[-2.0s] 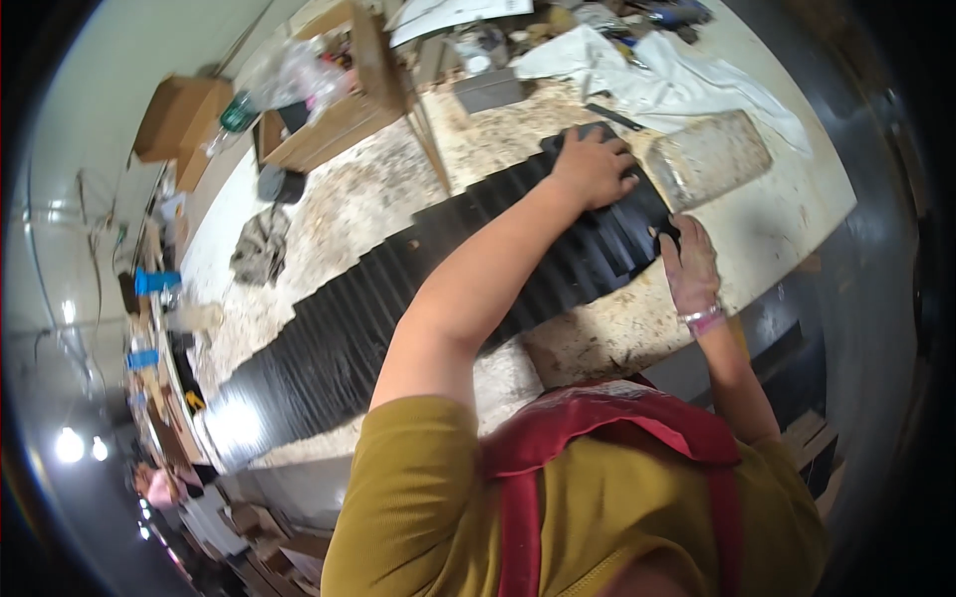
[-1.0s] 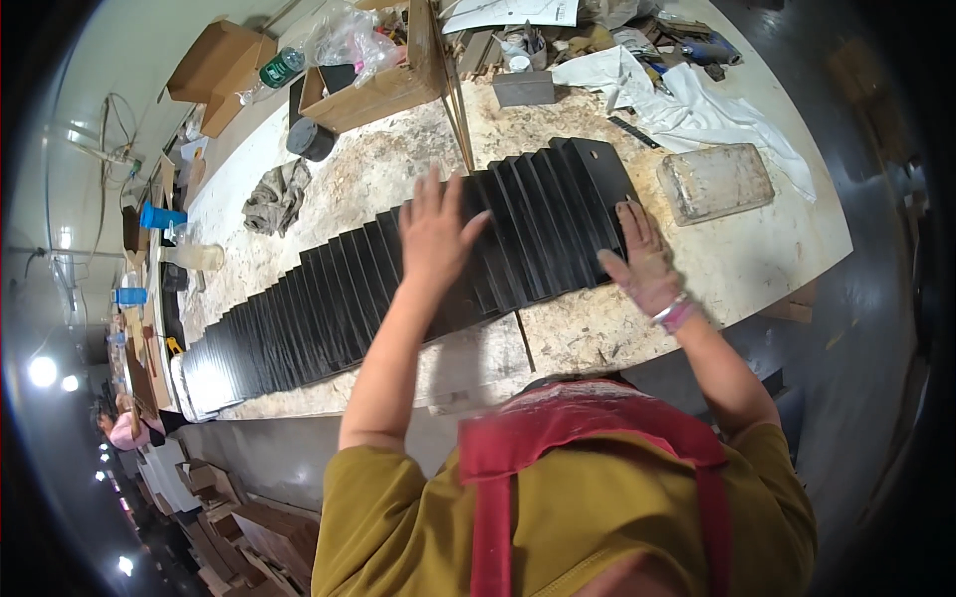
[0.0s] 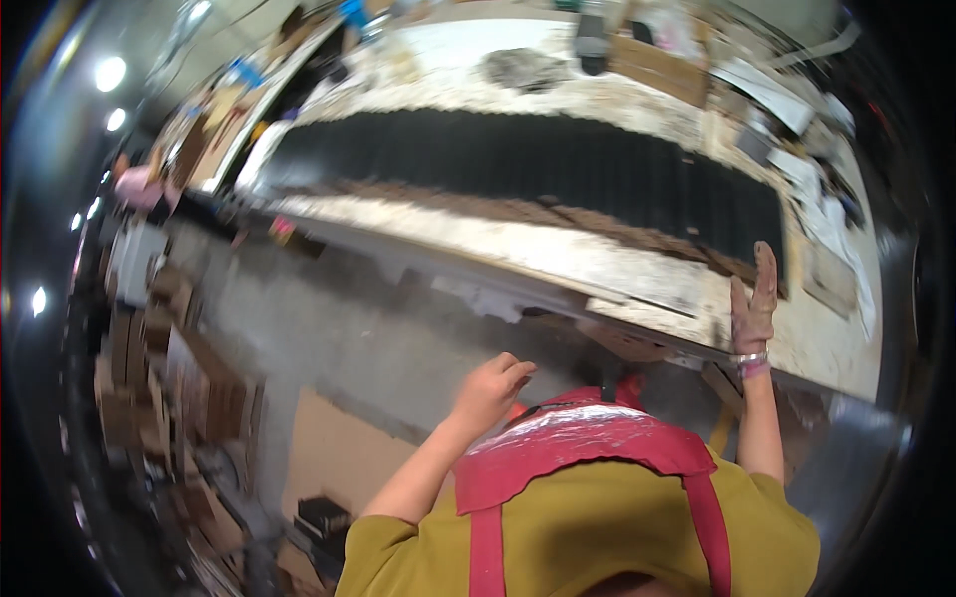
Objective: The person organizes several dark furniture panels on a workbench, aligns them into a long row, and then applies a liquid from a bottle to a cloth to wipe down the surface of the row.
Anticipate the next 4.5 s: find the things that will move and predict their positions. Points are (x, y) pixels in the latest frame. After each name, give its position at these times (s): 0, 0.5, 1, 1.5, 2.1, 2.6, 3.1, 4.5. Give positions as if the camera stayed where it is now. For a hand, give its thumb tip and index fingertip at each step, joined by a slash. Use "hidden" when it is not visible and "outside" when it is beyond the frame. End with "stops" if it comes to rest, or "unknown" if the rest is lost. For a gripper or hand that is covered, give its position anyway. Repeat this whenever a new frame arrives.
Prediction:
left hand: (523, 385)/(531, 370) (383, 392)/(388, 377) (392, 492)/(391, 495) (293, 452)/(297, 453) (360, 444)/(370, 449) (353, 479)/(363, 483) (368, 440)/(382, 438) (331, 518)/(343, 521)
right hand: (737, 279)/(757, 245) (458, 297)/(438, 281) (321, 338)/(314, 338) (294, 324)/(302, 320) (249, 331)/(253, 330) (231, 408)/(235, 405) (257, 425)/(260, 420) (313, 504)/(318, 502)

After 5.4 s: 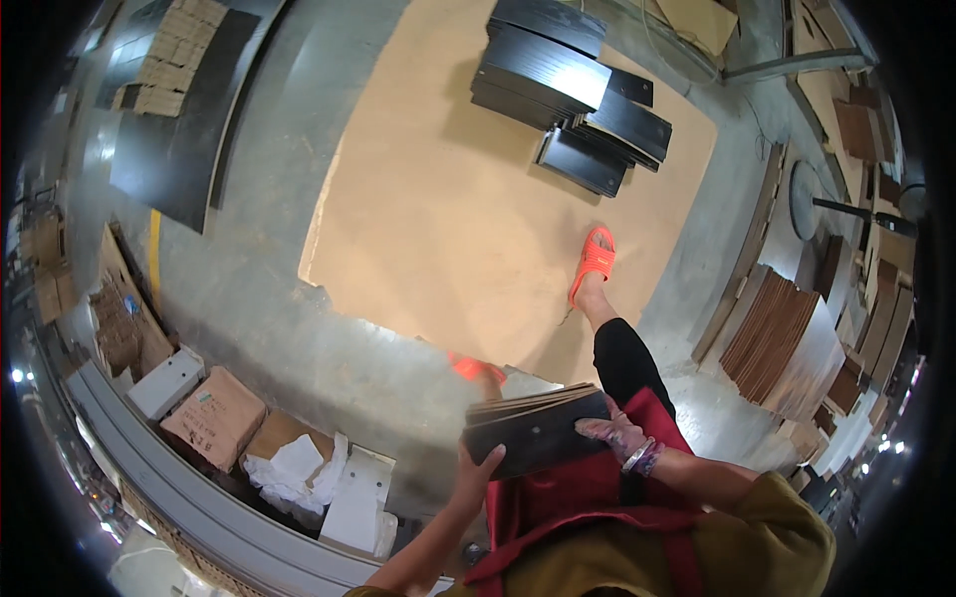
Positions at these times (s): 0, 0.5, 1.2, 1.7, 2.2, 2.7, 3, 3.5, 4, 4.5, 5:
small stack of black drilled panels: (538, 431) (456, 522) (280, 571) (181, 523) (149, 502) (112, 478) (88, 456) (89, 448) (96, 468) (99, 472) (93, 456)
left hand: (501, 449)/(481, 428) (445, 536)/(439, 511) outside/(267, 574) (178, 570)/(187, 547) (133, 512)/(152, 495) (106, 484)/(116, 477) (87, 462)/(97, 448) (91, 454)/(94, 444) (109, 470)/(104, 462) (113, 474)/(106, 466) (93, 478)/(97, 467)
right hand: (594, 411)/(596, 386) (485, 512)/(479, 468) (276, 541)/(261, 494) (164, 458)/(182, 452) (131, 463)/(140, 461) (108, 458)/(116, 451) (77, 453)/(86, 447) (82, 450)/(87, 437) (101, 471)/(86, 458) (101, 478)/(91, 463) (90, 448)/(99, 445)

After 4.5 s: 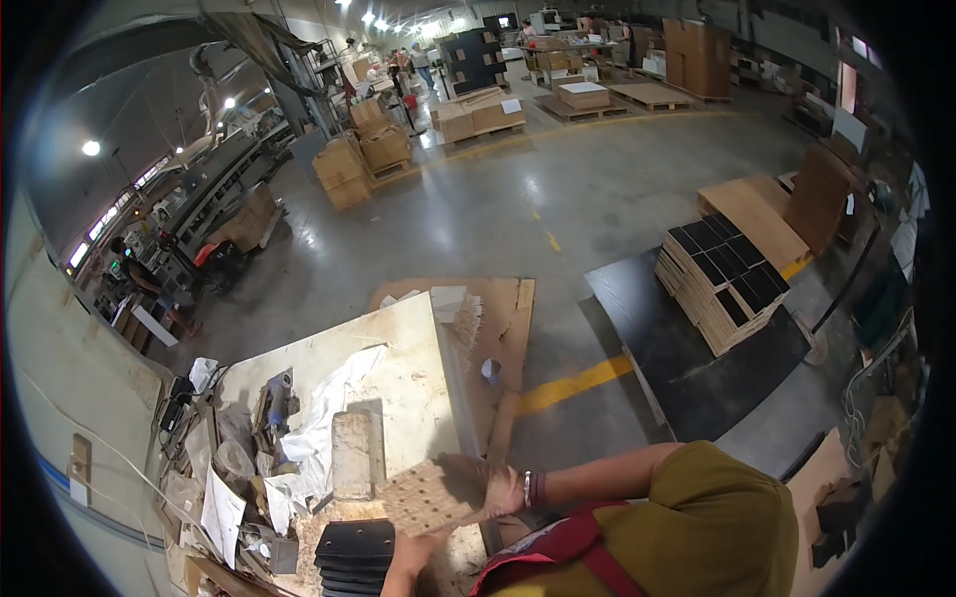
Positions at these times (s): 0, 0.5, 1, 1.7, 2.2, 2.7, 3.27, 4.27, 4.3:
small stack of black drilled panels: (433, 497) (449, 470) (474, 501) (394, 471) (394, 481) (405, 483) (454, 396) (517, 319) (519, 317)
left hand: (453, 530)/(434, 499) (405, 483)/(401, 466) (460, 529)/(449, 494) (419, 512)/(380, 483) (428, 522)/(411, 497) (438, 523)/(423, 499) (372, 439)/(352, 401) (495, 492)/(444, 489) (498, 478)/(447, 472)
right hand: (462, 527)/(431, 466) (458, 456)/(446, 461) (464, 464)/(453, 479) (437, 492)/(397, 442) (415, 479)/(388, 456) (423, 452)/(397, 468) (486, 378)/(462, 377) (535, 290)/(516, 303) (540, 287)/(519, 300)

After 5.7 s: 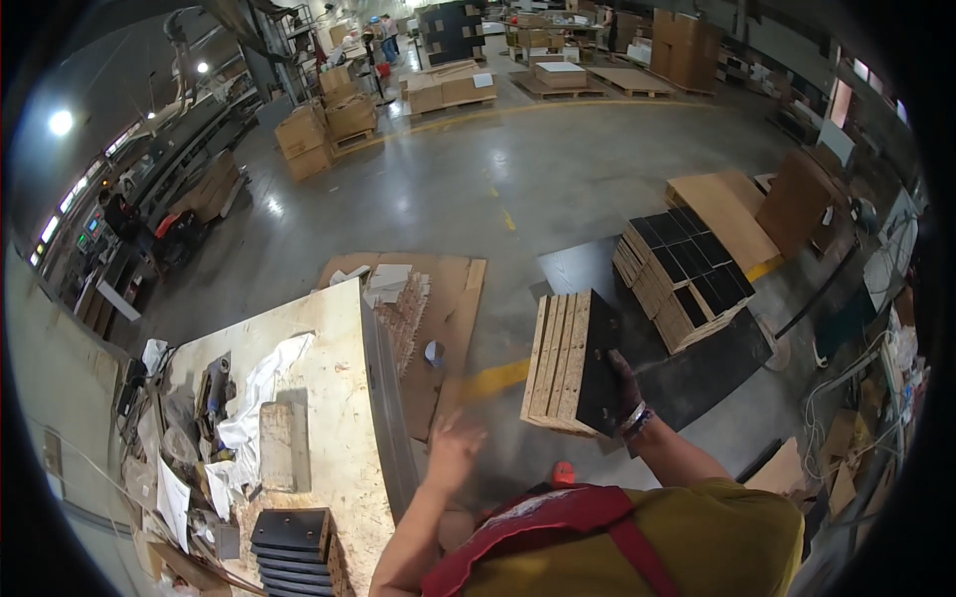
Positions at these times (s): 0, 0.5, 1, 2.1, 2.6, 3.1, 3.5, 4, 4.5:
small stack of black drilled panels: (574, 364) (597, 325) (599, 330) (508, 347) (394, 385) (317, 445) (315, 442) (307, 483) (289, 490)
worn whitish rectangular block: (279, 445) (279, 445) (279, 445) (288, 434) (272, 394) stops
left hand: (477, 439)/(480, 430) (483, 467)/(477, 460) (492, 501)/(497, 489) (318, 445)/(277, 424) (281, 390)/(252, 383) (312, 459)/(311, 463) (251, 489)/(265, 472) (331, 526)/(306, 523) (380, 494)/(359, 521)
right hand: (614, 354)/(592, 354) (627, 314)/(605, 314) (624, 317)/(605, 318) (541, 330)/(513, 332) (421, 348)/(401, 366) (333, 413)/(334, 428) (323, 402)/(319, 415) (319, 471)/(308, 479) (299, 467)/(304, 518)

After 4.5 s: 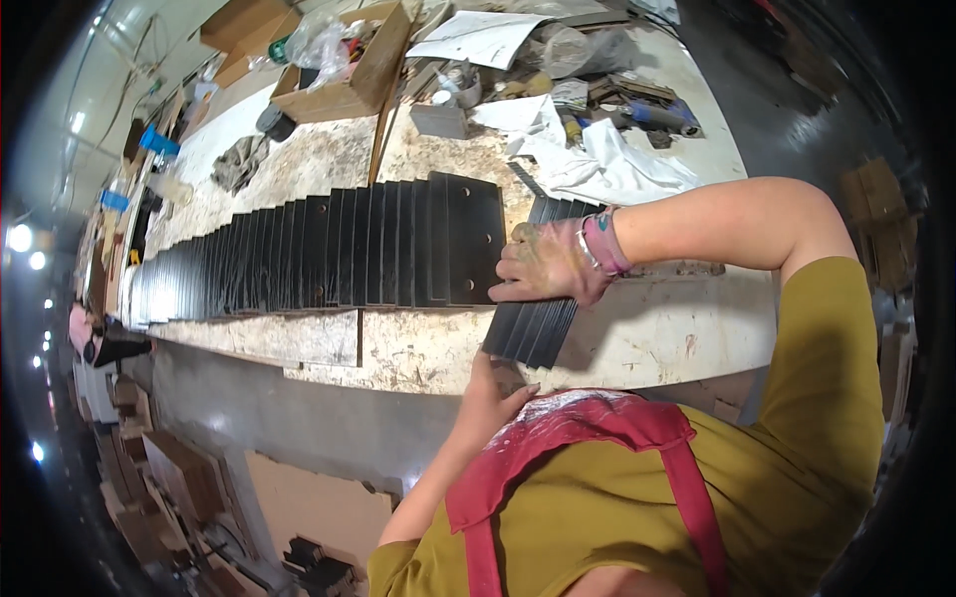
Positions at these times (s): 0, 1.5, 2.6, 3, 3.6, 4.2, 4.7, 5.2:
small stack of black drilled panels: (544, 284) (562, 279) (549, 234) stops
long row of overlapping black panels: (299, 257) (299, 257) (299, 257) (299, 257) (323, 249) (314, 261) (314, 253) (293, 250)
worn whitish rectangular block: (669, 263) (669, 263) (669, 263) (668, 247) (665, 239) (655, 244) (648, 241) (646, 246)
thin dark flat blade: (527, 179) (473, 58) hidden hidden hidden hidden hidden hidden
left hand: (529, 390)/(496, 347) (467, 69)/(462, 66) (513, 343)/(519, 285) (487, 311)/(502, 265) (556, 297)/(572, 262) (464, 268)/(452, 230) (376, 208)/(353, 182) (363, 207)/(329, 178)
right hand: (577, 292)/(500, 289) (569, 285)/(520, 282) (562, 241)/(552, 192) (626, 294)/(631, 215) (636, 279)/(625, 206) (622, 258)/(616, 207) (596, 225)/(604, 192) (619, 224)/(623, 202)

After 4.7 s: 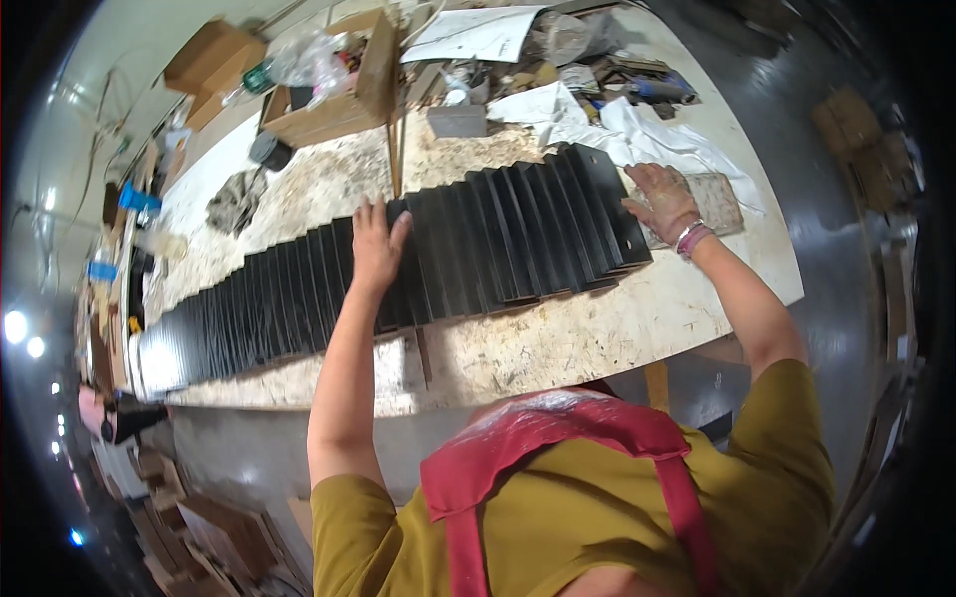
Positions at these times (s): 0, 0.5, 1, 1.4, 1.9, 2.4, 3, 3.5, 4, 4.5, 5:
long row of overlapping black panels: (351, 279) (323, 280) (288, 306) (252, 317) (215, 334) (302, 290) stops
crumpled gray rag: (236, 201) (236, 201) (236, 201) (236, 201) (236, 201) (236, 201) (244, 196) (162, 264) (405, 419) (381, 391) (321, 439)
left hand: (408, 220)/(376, 197) (393, 221)/(349, 196) (356, 247)/(316, 232) (282, 364)/(249, 346) (302, 347)/(272, 318) (205, 244)/(187, 229) (209, 191)/(220, 186) (103, 242)/(127, 197) (311, 405)/(335, 378) (258, 328)/(260, 318) (289, 434)/(297, 432)
right hand: (628, 202)/(630, 169) (647, 197)/(646, 176) (640, 189)/(637, 168) (382, 200)/(373, 166) (260, 270)/(274, 247) (380, 247)/(372, 197) (445, 398)/(447, 379) (329, 339)/(361, 266) (484, 445)/(473, 421) (474, 499)/(493, 454) (320, 472)/(341, 461)

